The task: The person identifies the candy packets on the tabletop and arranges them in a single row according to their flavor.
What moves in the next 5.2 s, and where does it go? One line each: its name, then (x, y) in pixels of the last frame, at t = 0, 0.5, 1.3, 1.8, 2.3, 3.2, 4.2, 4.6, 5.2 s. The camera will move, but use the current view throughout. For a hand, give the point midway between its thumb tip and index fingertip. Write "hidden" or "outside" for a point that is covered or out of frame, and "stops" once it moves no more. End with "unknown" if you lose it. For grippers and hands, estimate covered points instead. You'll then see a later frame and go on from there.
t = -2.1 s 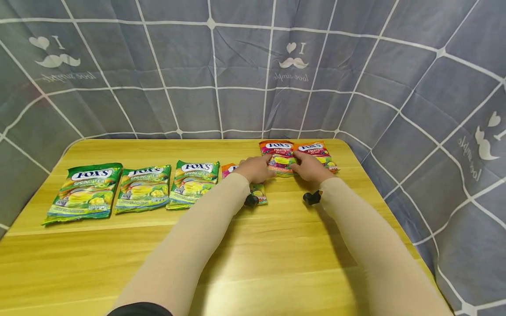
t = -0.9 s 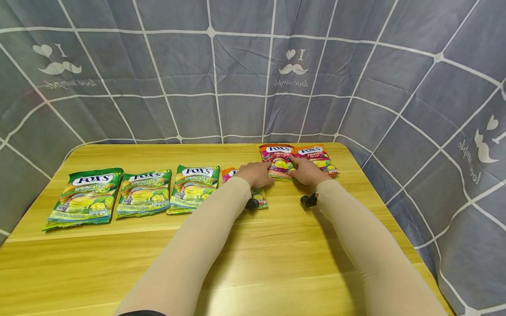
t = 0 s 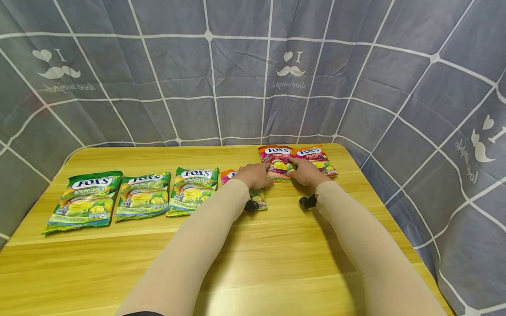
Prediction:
orange Fox's Fruits candy packet: (277, 162) (282, 159) (287, 167) (287, 180) (286, 186) stops
left hand: (270, 173) (275, 166) (277, 169) (278, 179) (276, 187) (276, 190) stops
right hand: (285, 165) (290, 161) (299, 166) (298, 177) (297, 184) (295, 187) stops

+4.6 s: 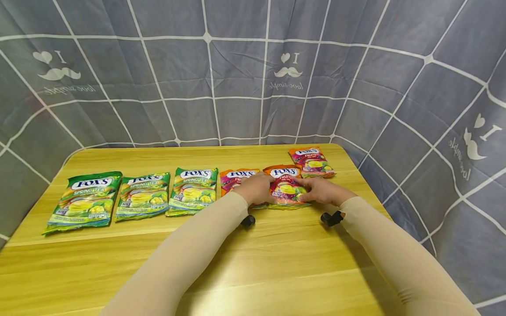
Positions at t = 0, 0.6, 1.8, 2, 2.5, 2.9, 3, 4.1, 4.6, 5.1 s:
orange Fox's Fruits candy packet: (311, 162) (311, 162) (311, 162) (311, 162) (311, 162) (310, 163) (310, 163) (314, 164) (317, 166) (324, 163)
left hand: (274, 191) (274, 191) (274, 191) (274, 191) (274, 192) (289, 176) (293, 174) (304, 170) (311, 171) (318, 172)
right hand: (293, 188) (292, 188) (293, 188) (293, 188) (296, 184) (319, 164) (320, 163) (321, 167) (325, 166) (333, 161)

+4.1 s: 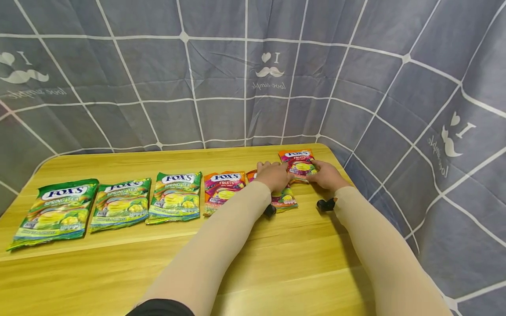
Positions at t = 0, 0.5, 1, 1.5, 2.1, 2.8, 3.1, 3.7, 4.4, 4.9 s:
orange Fox's Fruits candy packet: (300, 165) (302, 166) (309, 163) (316, 181) (312, 185) stops
left hand: (290, 171) (297, 172) (304, 173) (312, 190) (307, 193) (306, 194) unknown
right hand: (307, 168) (311, 167) (318, 162) (327, 176) (322, 182) (318, 184) stops

